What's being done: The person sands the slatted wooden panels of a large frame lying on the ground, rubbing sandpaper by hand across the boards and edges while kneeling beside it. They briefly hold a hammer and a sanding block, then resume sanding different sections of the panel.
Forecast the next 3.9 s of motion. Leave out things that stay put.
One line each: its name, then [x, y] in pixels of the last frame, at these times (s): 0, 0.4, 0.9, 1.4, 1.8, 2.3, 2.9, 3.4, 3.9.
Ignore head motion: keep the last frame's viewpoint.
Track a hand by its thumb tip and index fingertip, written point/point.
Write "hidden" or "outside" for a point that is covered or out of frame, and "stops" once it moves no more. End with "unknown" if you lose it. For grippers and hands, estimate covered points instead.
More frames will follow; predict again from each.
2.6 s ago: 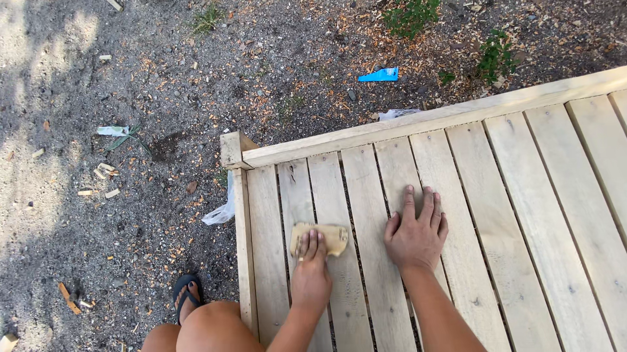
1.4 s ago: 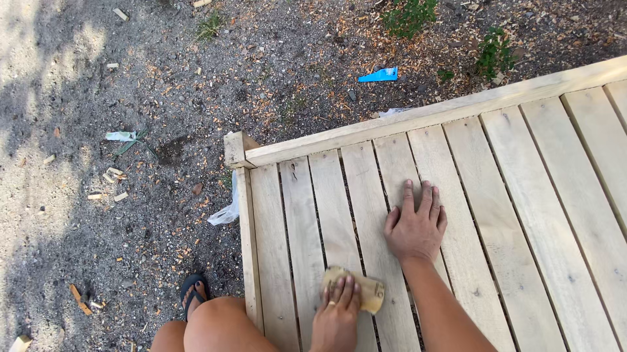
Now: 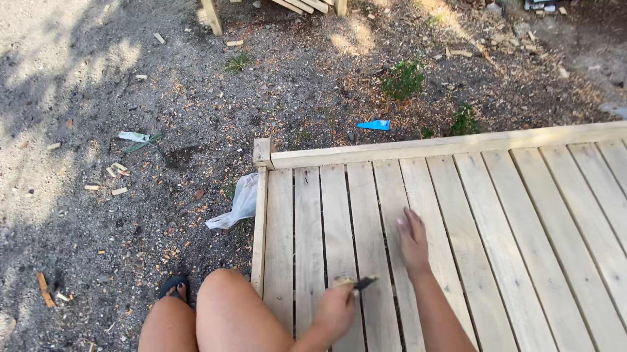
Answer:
tan folded sandpaper: [359, 283] [376, 260] [400, 230] [417, 331] [381, 181] [427, 250] [420, 279] [420, 287] [394, 193]
left hand: [353, 297]/[353, 292] [366, 250]/[367, 246] [343, 234]/[328, 212] stops
right hand: [398, 218]/[404, 204] [406, 277]/[406, 264] [367, 234]/[366, 213] [381, 332]/[379, 306] [350, 179]/[350, 164] [391, 255]/[390, 234] [386, 284]/[387, 263] [387, 295]/[387, 269] [365, 194]/[367, 178]

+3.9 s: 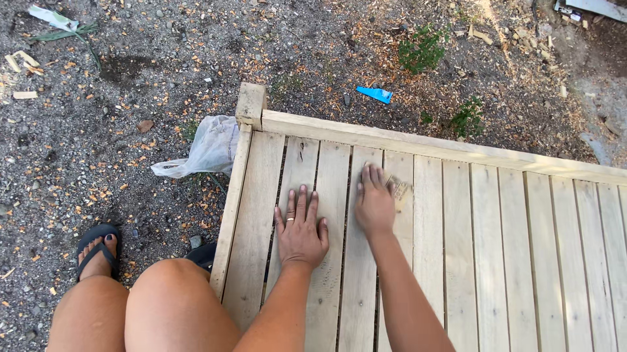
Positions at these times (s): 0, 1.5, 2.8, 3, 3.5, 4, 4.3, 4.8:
tan folded sandpaper: [393, 189] [384, 252] [391, 194] [401, 319] [421, 195] outside [429, 213] [414, 291]
left hand: [323, 219]/[314, 191] [323, 217]/[315, 187] [328, 214]/[317, 183] [327, 218]/[319, 186] [347, 257]/[338, 216] [340, 260]/[332, 218] [338, 264]/[331, 220] [344, 254]/[336, 209]
right hand: [361, 182]/[366, 163] [352, 257]/[354, 228] [360, 185]/[362, 163] [371, 319]/[369, 292] [378, 181]/[382, 158] [365, 346]/[372, 319] [381, 197]/[385, 174] [368, 269]/[372, 248]

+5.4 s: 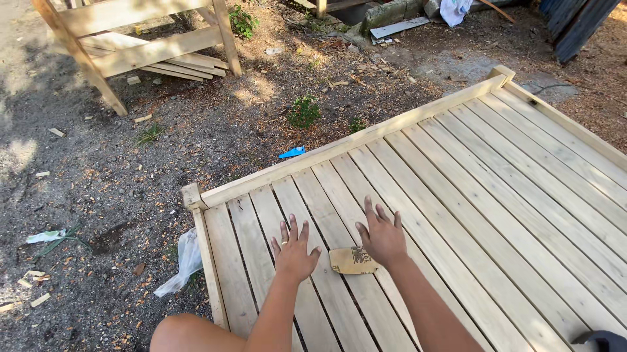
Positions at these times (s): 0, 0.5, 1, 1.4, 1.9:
left hand: [320, 250]/[305, 219] [322, 222]/[307, 189] [321, 225]/[306, 191] stops
right hand: [358, 225]/[368, 199] [362, 216]/[381, 182] [356, 223]/[370, 186] unknown

